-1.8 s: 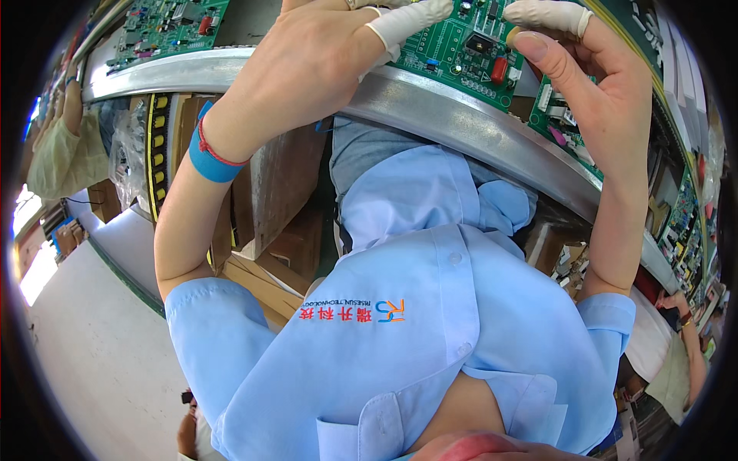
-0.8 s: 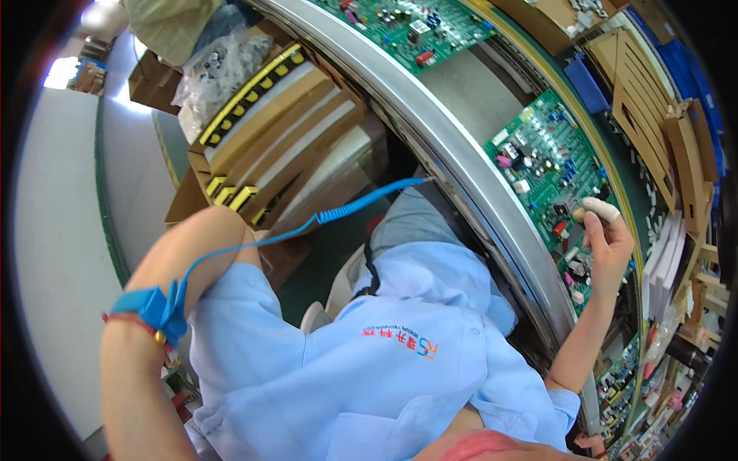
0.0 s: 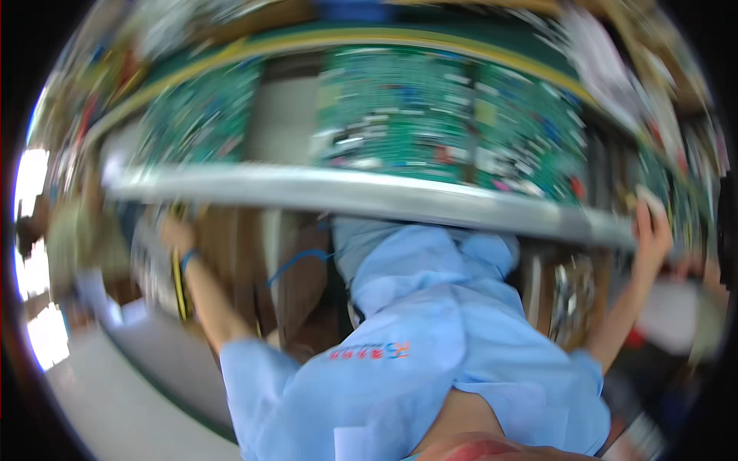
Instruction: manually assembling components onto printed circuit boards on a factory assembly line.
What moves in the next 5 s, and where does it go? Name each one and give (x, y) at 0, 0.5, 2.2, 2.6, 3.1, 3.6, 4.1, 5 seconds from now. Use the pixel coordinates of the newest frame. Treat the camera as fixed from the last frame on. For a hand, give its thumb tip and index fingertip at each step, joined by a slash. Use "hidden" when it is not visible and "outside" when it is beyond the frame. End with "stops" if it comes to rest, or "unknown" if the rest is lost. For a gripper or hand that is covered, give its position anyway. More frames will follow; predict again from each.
silver finned heat sink: hidden hidden (581, 172) (547, 173) (546, 175) hidden hidden hidden
yellow and black transformer: hidden hidden (126, 230) (126, 198) (177, 167) (261, 121) (588, 155) (586, 189)
left hand: (184, 215)/(174, 214) (178, 193)/(162, 189) (125, 227)/(129, 219) (122, 222)/(128, 200) (153, 195)/(164, 154) (254, 153)/(244, 96) (583, 177)/(593, 90) (568, 186)/(616, 161)
right hand: (641, 204)/(639, 190) (589, 291)/(592, 289) (582, 185)/(580, 151) (558, 184)/(555, 153) (557, 182)/(557, 169) (563, 187)/(553, 173) (648, 178)/(652, 164) (644, 220)/(648, 208)

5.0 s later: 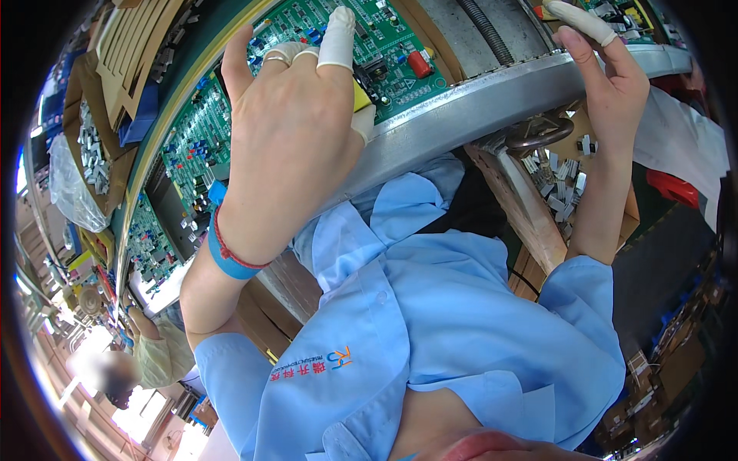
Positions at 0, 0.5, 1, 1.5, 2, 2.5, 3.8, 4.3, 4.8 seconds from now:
silver finned heat sink: hidden hidden hidden hidden hidden hidden hidden (663, 123) (257, 164)
yellow and black transformer: (362, 92) (352, 95) (338, 77) (350, 91) (340, 84) stops
green circuit board: (196, 150) (196, 150) (196, 150) (196, 150) (196, 150) (196, 150) (228, 155) (243, 139) (263, 114)
left hand: (362, 100)/(378, 4) (351, 98)/(364, 16) (338, 97)/(335, 22) (347, 101)/(353, 30) (263, 129)/(244, 49) (167, 222)/(140, 188) (180, 218)/(171, 198) (185, 209)/(176, 181) (228, 189)/(199, 152)
right hand: (568, 33)/(560, 9) (585, 54)/(581, 28) (574, 53)/(572, 25) (619, 87)/(620, 68) (576, 112)/(587, 97) (591, 128)/(601, 116) (593, 145)/(601, 134) (662, 115)/(661, 106) (282, 161)/(241, 146)

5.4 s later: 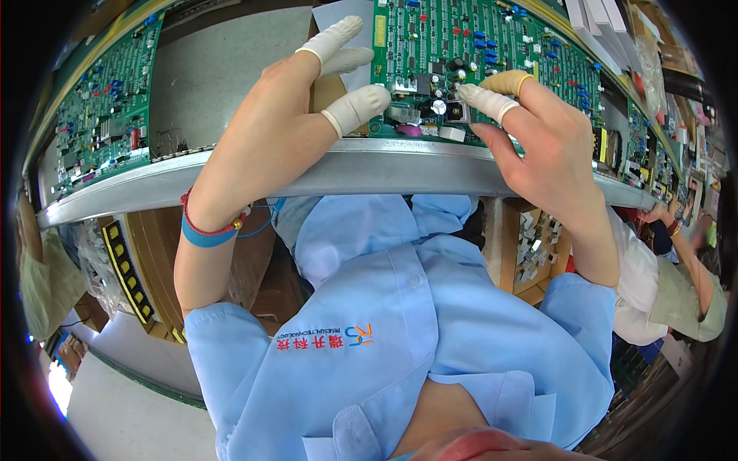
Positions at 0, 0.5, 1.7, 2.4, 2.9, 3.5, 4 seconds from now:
silver finned heat sink: (457, 111) (457, 110) (463, 107) (465, 109) (501, 130) (536, 154) (536, 154)
green circuit board: (444, 67) (444, 75) (452, 70) (456, 68) (516, 70) (510, 82) (510, 82)
left hand: (371, 97)/(359, 26) (346, 128)/(333, 14) (386, 80)/(343, 15) (388, 81)/(346, 13) (433, 155)/(423, 100) (196, 342)/(191, 346) (201, 342)/(195, 342)
right hand: (486, 126)/(473, 98) (487, 128)/(477, 101) (498, 121)/(476, 93) (492, 127)/(479, 98) (569, 143)/(554, 109) (603, 121)/(603, 94) unknown

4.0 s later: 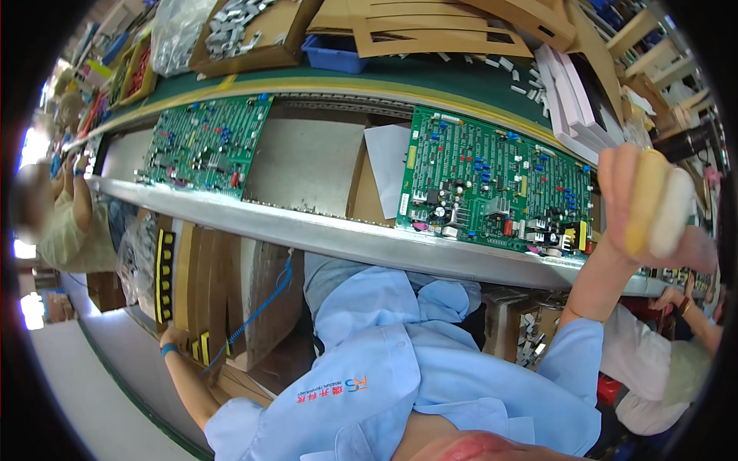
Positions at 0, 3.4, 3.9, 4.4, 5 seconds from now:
yellow and black transformer: hidden (473, 217) (532, 215) stops
green circuit board: (467, 179) (467, 179) (467, 179) (520, 175) (520, 167)
green circuit board: (228, 144) (228, 144) (228, 144) (266, 147) (292, 145)
green circuit board: (170, 144) (170, 144) (170, 144) (202, 137) (222, 120)
left hand: (187, 339)/(182, 337) (481, 223)/(523, 169) (292, 112)/(280, 80) (210, 124)/(204, 105) (222, 112)/(219, 94)

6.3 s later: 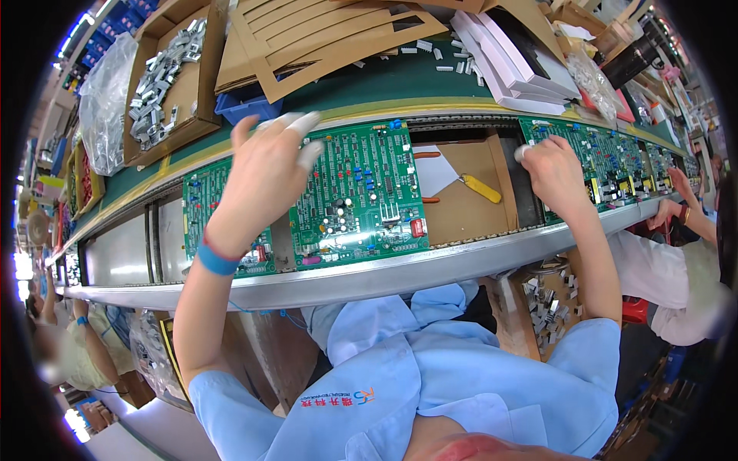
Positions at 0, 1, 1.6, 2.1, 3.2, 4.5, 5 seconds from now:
bunch of small white connectors: hidden (475, 67) (483, 61) hidden hidden (271, 218) (266, 248)
small white connector: hidden hidden hidden hidden hidden (432, 74) (331, 104)
left hand: (313, 148)/(315, 117) (470, 98)/(473, 91) (492, 81)/(491, 68) (449, 64)/(446, 56) (435, 62)/(425, 62) (265, 231)/(271, 224) (267, 258)/(266, 239)
right hand: (536, 164)/(528, 158) (505, 98)/(503, 91) (505, 93)/(506, 96) (502, 91)/(507, 92) (505, 92)/(505, 91) (436, 75)/(442, 67) (348, 100)/(348, 95)

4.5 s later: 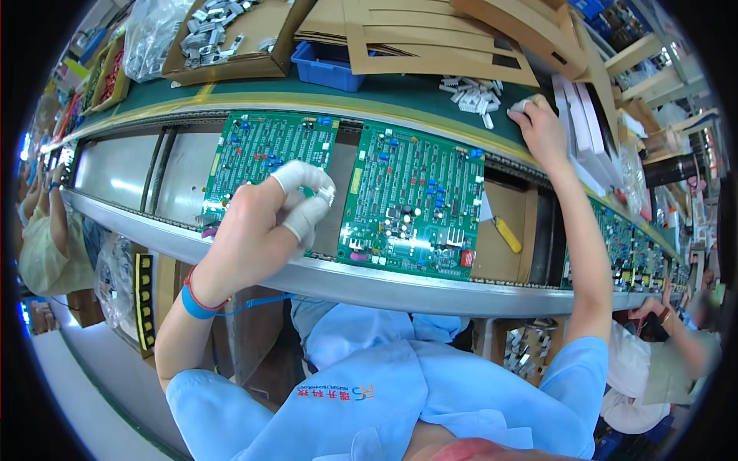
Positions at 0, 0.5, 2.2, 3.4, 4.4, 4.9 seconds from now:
bunch of small white connectors: (325, 194) (309, 226) hidden hidden hidden hidden
small white connector: (511, 113) (425, 102) (416, 133) stops
shallow empty cardboard tray: (525, 25) (525, 25) hidden (509, 8) (512, 30) hidden
left hand: (314, 206)/(321, 200) (306, 237)/(313, 215) (340, 210)/(327, 213) (472, 19)/(471, 2) outside (416, 2)/outside
right hand: (512, 115)/(519, 110) (438, 105)/(439, 100) (528, 29)/(538, 7) (538, 39)/(548, 21) (519, 42)/(535, 39) (530, 29)/(534, 24)

